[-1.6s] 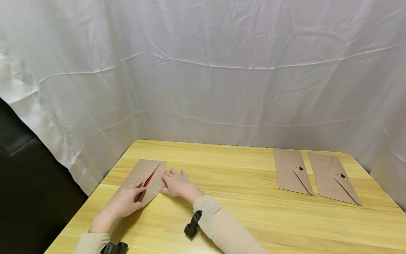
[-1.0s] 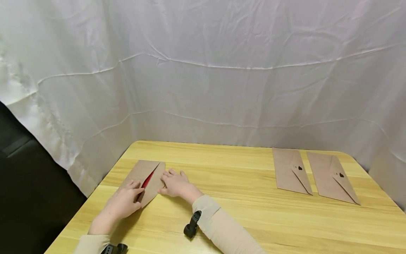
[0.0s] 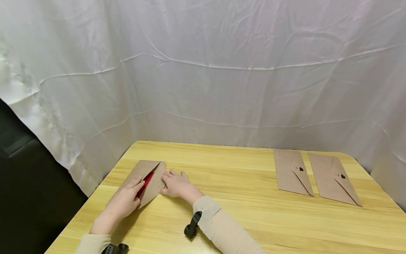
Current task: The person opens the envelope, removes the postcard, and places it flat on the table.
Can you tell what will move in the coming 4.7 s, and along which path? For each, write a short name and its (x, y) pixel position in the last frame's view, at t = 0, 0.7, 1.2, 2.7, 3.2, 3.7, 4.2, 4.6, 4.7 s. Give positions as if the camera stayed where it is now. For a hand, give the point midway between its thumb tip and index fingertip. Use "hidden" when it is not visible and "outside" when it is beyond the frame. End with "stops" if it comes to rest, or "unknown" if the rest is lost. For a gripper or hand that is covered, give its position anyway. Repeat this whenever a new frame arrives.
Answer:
red postcard with Chinese characters: (146, 182) (146, 182) (146, 182) (147, 185) (147, 185) (150, 184) (154, 183) stops

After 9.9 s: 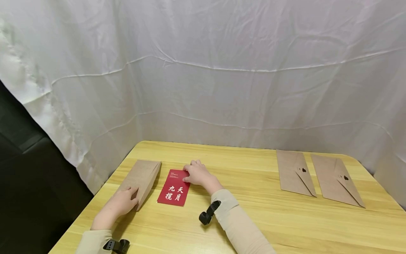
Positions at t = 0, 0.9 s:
left hand: (140, 192) (146, 174)
right hand: (184, 175) (188, 155)

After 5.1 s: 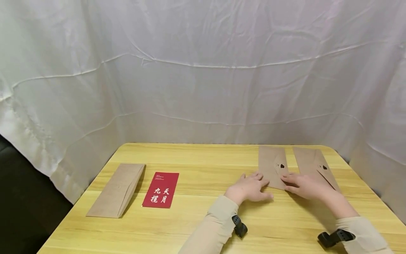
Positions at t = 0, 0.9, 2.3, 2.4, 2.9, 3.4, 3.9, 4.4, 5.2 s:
brown paper envelope: (273, 167) (269, 170) (247, 179) (244, 179) (232, 183) (221, 185) (210, 188) (203, 189) (203, 189)
left hand: (273, 188) (269, 194) (241, 207) (239, 208) (227, 213) unknown
right hand: (283, 184) (277, 188) (254, 199) (253, 199) unknown

